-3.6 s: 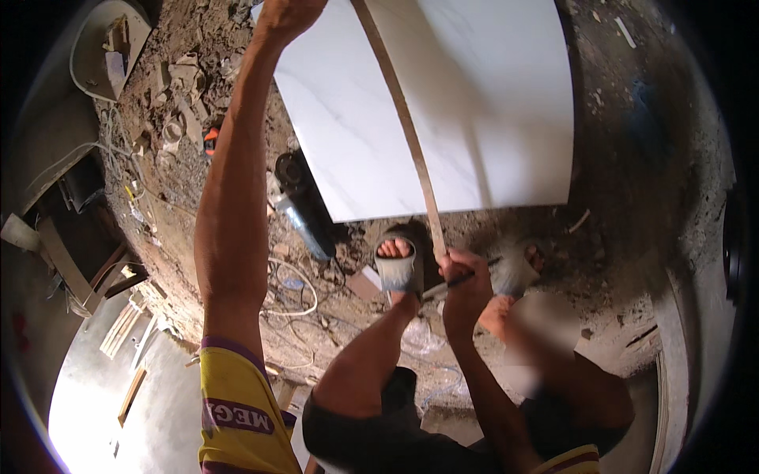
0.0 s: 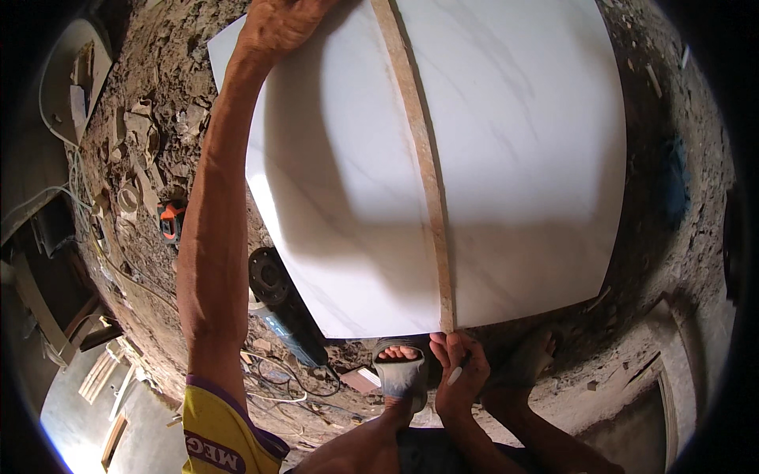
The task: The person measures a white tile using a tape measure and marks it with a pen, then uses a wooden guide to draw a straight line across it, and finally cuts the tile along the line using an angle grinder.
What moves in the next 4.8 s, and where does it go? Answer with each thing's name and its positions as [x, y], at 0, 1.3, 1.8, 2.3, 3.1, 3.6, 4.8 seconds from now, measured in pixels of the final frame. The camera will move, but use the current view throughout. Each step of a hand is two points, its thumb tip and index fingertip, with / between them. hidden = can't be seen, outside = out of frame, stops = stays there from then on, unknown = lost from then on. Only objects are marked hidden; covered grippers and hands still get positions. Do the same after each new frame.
long thin wooden strip: [423, 148] [424, 189] [425, 191] [431, 170] [435, 190] [431, 153] [431, 147]
black pen with white cap: [459, 367] [460, 371] [460, 366] [462, 362] [463, 362] [472, 374] outside
right hand: [456, 337]/[450, 336] [454, 339]/[448, 335] [454, 338]/[449, 334] [456, 334]/[450, 334] [456, 334]/[450, 331] [488, 359]/[474, 349] outside

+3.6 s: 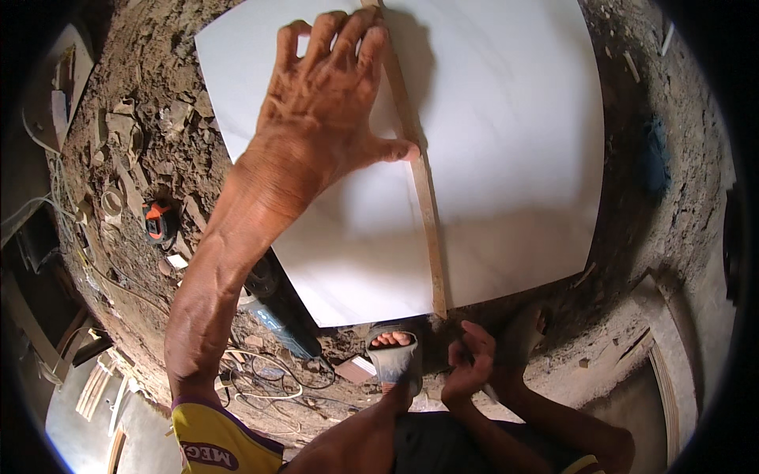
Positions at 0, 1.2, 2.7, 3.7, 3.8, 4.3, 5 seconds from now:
long thin wooden strip: [413, 136] [412, 130] [422, 178] [397, 157] [349, 159] [141, 202] [169, 218]
black pen with white cap: [466, 353] outside [472, 300] [579, 375] [594, 361] [643, 107] outside
left hand: [397, 129]/[368, 18] [407, 143]/[378, 33] [388, 130]/[354, 11] [371, 11]/[345, 16] [243, 11]/[237, 8] [108, 143]/[101, 137] [352, 320]/[376, 300]
right hand: [481, 337]/[466, 329] outside [471, 293]/[463, 280] [565, 366]/[558, 357] [580, 343]/[577, 333] [633, 93]/[624, 71] outside

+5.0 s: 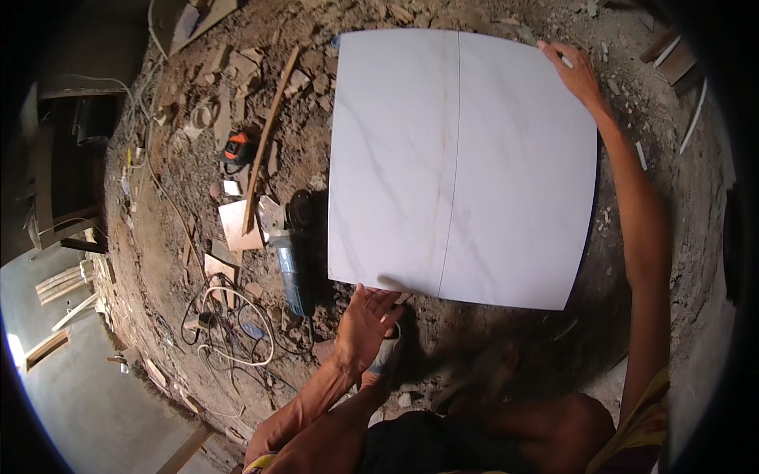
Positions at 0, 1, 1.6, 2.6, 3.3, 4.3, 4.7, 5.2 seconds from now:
large white marble-patterned tile: [458, 164] [517, 177] [530, 175] hidden hidden hidden [704, 285] [618, 254]
black pen with white cap: [561, 57] [532, 371] hidden hidden [558, 331] hidden hidden hidden
left hand: [358, 286]/[383, 284] outside/[458, 2] outside/[362, 10] unknown
right hand: [542, 50]/[552, 43] [526, 358]/[526, 352] [641, 297]/[637, 285] [635, 275]/[588, 283] [619, 314]/[559, 332] [620, 316]/[565, 332] [638, 291]/[630, 272] unknown

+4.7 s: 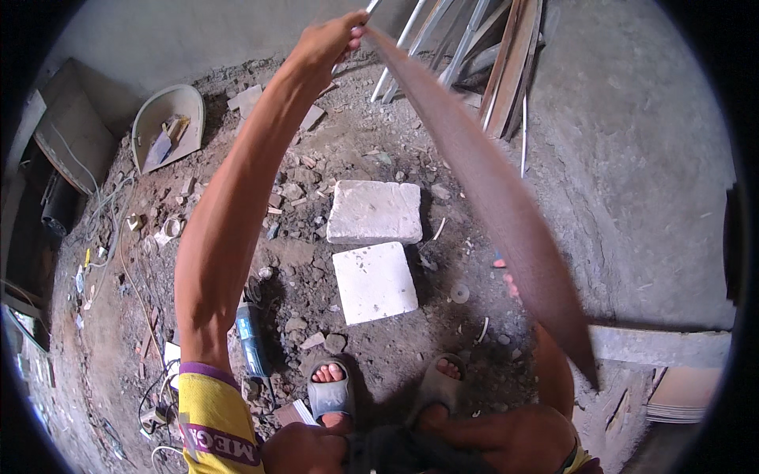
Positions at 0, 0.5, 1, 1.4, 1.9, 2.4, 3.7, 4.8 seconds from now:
large white marble-patterned tile: [492, 190] [419, 206] [348, 158] [488, 177] [487, 236] [475, 223] [386, 225] [396, 234]
black pen with white cap: hidden [564, 175] [517, 52] [482, 0] outside outside [501, 165] [525, 308]
left hand: [363, 16]/[367, 29] [251, 165]/[262, 167] [254, 344]/[239, 340] [355, 368]/[347, 360] [387, 375]/[382, 366] [392, 374]/[389, 358] [274, 239]/[271, 240] [362, 134]/[356, 131]
right hand: [510, 261]/[505, 262] [552, 161]/[550, 167] [496, 21]/[488, 46] outside/[474, 16] outside/[485, 8] outside/[480, 9] [478, 157]/[485, 170] [513, 283]/[512, 296]

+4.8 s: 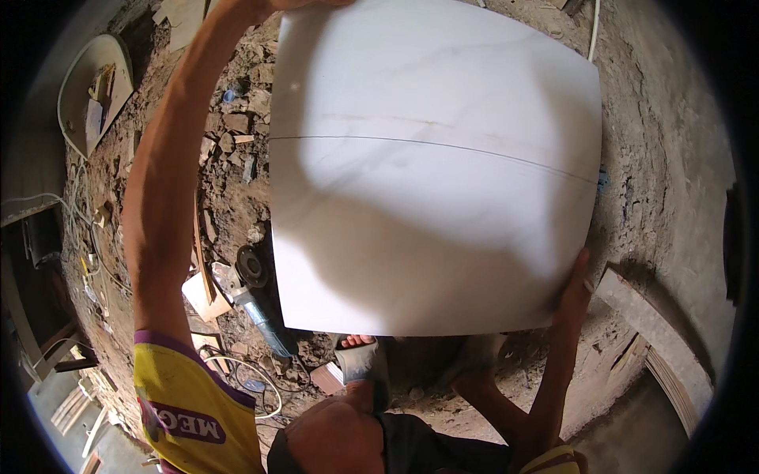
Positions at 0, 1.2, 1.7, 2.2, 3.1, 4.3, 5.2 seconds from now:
large white marble-patterned tile: [433, 166] [419, 192] [396, 184] [395, 172] [397, 182] stops
black pen with white cap: [586, 283] [394, 356] [378, 348] [403, 343] [481, 303] [526, 266] hidden
left hand: outside [506, 78]/[490, 66] [494, 87]/[482, 75] [498, 82]/[488, 71] [467, 277]/[475, 258] [495, 271]/[492, 264] [274, 302]/[247, 313]
right hand: [583, 252]/[572, 250] [397, 331]/[373, 328] [391, 325]/[367, 325] [401, 325]/[384, 327] [471, 286]/[482, 305] [536, 266]/[530, 250] [562, 183]/[562, 173]

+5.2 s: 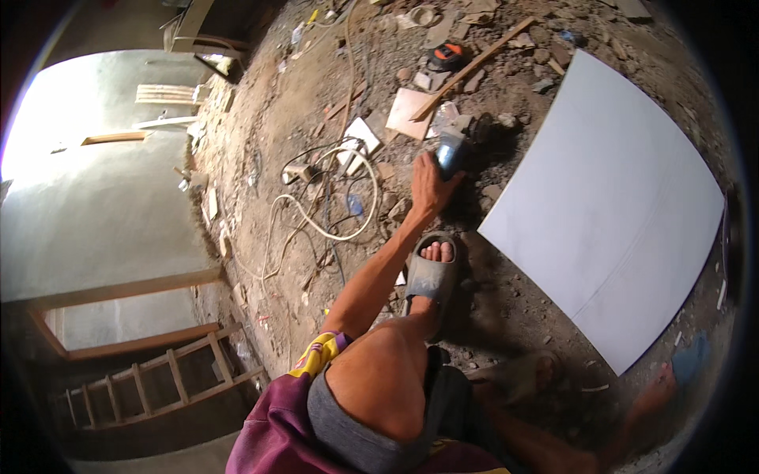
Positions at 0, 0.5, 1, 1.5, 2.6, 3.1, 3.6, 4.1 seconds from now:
blue angle grinder: [448, 154] [416, 117] [570, 161] [577, 141] [632, 179] [631, 175] [662, 152] [663, 145]
left hand: [460, 174]/[434, 157] [415, 136]/[422, 133] [554, 173]/[597, 174] [540, 89]/[599, 162] [604, 138]/[638, 196] [602, 140]/[638, 195] [616, 120]/[593, 76] [602, 124]/[575, 74]
right hand: [665, 370]/[670, 366] [674, 361]/[680, 361] [572, 274]/[532, 212] [557, 219]/[533, 195] [562, 247]/[558, 210] [559, 212]/[600, 186] [631, 172]/[650, 185] [638, 155]/[652, 171]

